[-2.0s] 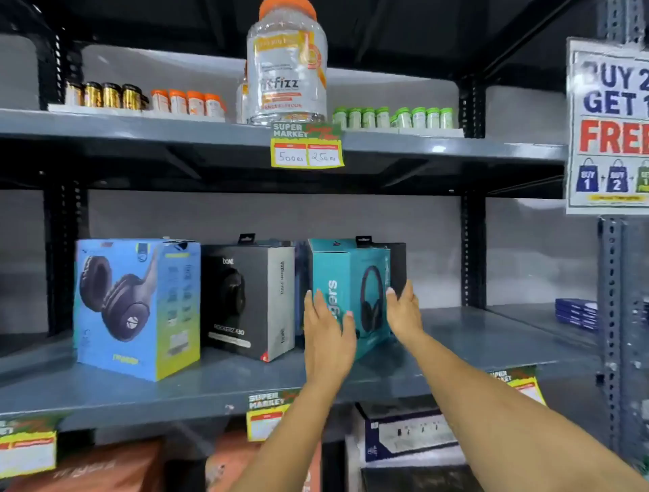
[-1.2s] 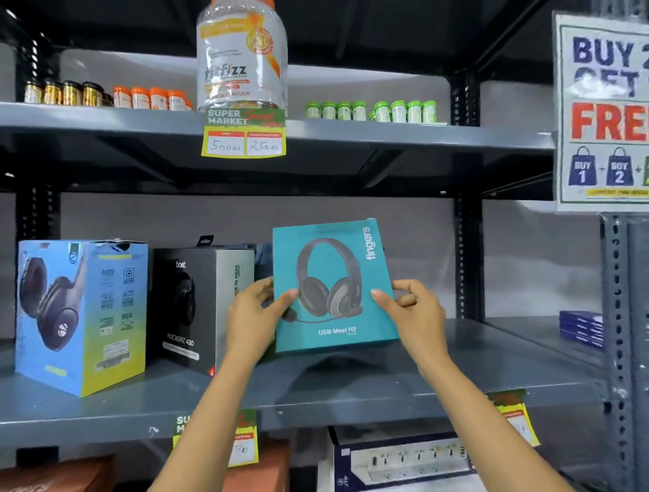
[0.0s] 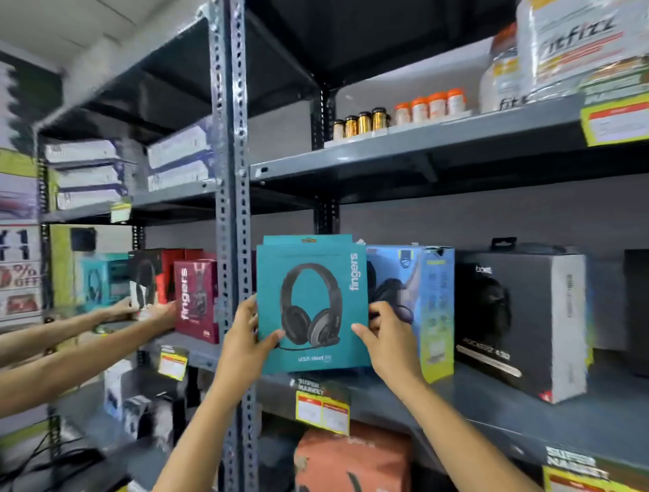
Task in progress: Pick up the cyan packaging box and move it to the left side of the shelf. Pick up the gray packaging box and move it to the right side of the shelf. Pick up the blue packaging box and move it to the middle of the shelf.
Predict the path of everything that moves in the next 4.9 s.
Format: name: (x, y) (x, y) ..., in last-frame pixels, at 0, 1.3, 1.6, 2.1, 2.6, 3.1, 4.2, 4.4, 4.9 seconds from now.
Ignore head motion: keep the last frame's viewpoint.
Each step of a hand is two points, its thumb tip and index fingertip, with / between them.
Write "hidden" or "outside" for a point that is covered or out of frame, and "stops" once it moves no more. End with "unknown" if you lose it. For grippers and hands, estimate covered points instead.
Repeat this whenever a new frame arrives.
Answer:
cyan Fingers headset box: (312, 304) (326, 308) stops
dark gray boAt headphone box: (517, 321) (521, 319) (540, 310) (590, 297) outside outside outside stops
blue Zebronics headphone box: (411, 309) (411, 309) (411, 309) (411, 309) (411, 309) (411, 309) (414, 307) (414, 306) (473, 302)
left hand: (282, 332)/(265, 297) (495, 335)/(481, 308) (491, 332)/(465, 304) (525, 342)/(508, 321) (600, 360)/(545, 306) outside (371, 318)/(377, 300) (370, 319)/(375, 302) (433, 361)/(420, 318)
right hand: (353, 325)/(365, 316) (528, 356)/(588, 329) (593, 350)/(610, 326) outside outside outside (405, 350)/(456, 316) (414, 349)/(449, 317) (540, 353)/(524, 332)

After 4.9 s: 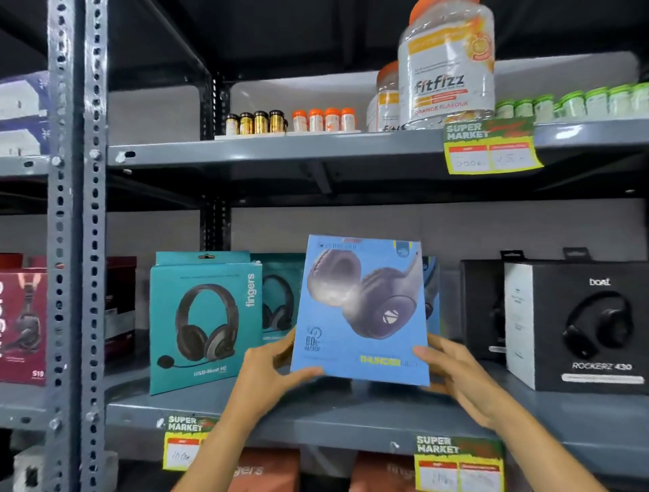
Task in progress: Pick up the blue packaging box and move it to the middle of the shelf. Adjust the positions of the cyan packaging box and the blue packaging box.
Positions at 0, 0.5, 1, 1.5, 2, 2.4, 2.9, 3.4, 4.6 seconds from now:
cyan Fingers headset box: (206, 325) (206, 325) (206, 325) (206, 325) (206, 325) (262, 315) (271, 320) (261, 326) (232, 324)
blue Zebronics headphone box: (362, 309) (368, 310) (398, 320) (412, 327) stops
left hand: (326, 372)/(313, 328) (331, 375)/(317, 327) (352, 364)/(348, 341) (332, 346)/(315, 306) (161, 333)/(136, 323) (198, 302)/(218, 316) (230, 307)/(245, 323) (213, 309)/(230, 328) (289, 323)/(278, 290)
right hand: (414, 352)/(401, 333) (416, 354)/(408, 329) (447, 362)/(432, 331) (505, 367)/(506, 327) (258, 327)/(271, 318) (303, 303)/(293, 314) (305, 310)/(287, 326) (303, 316)/(281, 336) (440, 352)/(429, 319)

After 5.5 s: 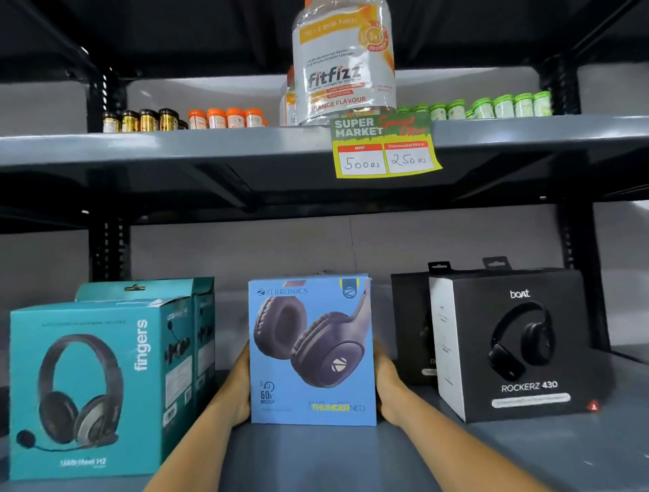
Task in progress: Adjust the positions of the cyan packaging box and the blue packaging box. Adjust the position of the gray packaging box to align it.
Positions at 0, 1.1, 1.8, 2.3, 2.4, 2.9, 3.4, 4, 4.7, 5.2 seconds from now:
dark gray boAt headphone box: (512, 345) (512, 345) (512, 345) (512, 345) (512, 345) (512, 345) (470, 341) (465, 343) (496, 354) (505, 360)
blue Zebronics headphone box: (311, 350) (321, 364) (322, 366) (312, 368) stops
dark gray boAt headphone box: (412, 327) (412, 327) (412, 327) (412, 327) (412, 327) (412, 327) hidden hidden (540, 269) (547, 271)
left hand: (267, 330)/(286, 351) (265, 364)/(282, 387) (266, 361)/(284, 386) (233, 371)/(242, 345) (272, 388)/(245, 347) (482, 343)/(448, 318) (409, 337)/(401, 349) (416, 341)/(437, 355) (433, 352)/(457, 372) (435, 358)/(460, 377)
right hand: (372, 340)/(350, 362) (367, 353)/(365, 376) (370, 354)/(365, 377) (392, 366)/(385, 361) (405, 376)/(402, 360) (608, 338)/(593, 304) (534, 342)/(517, 355) (518, 332)/(510, 356) (548, 354)/(549, 376) (554, 359)/(557, 381)

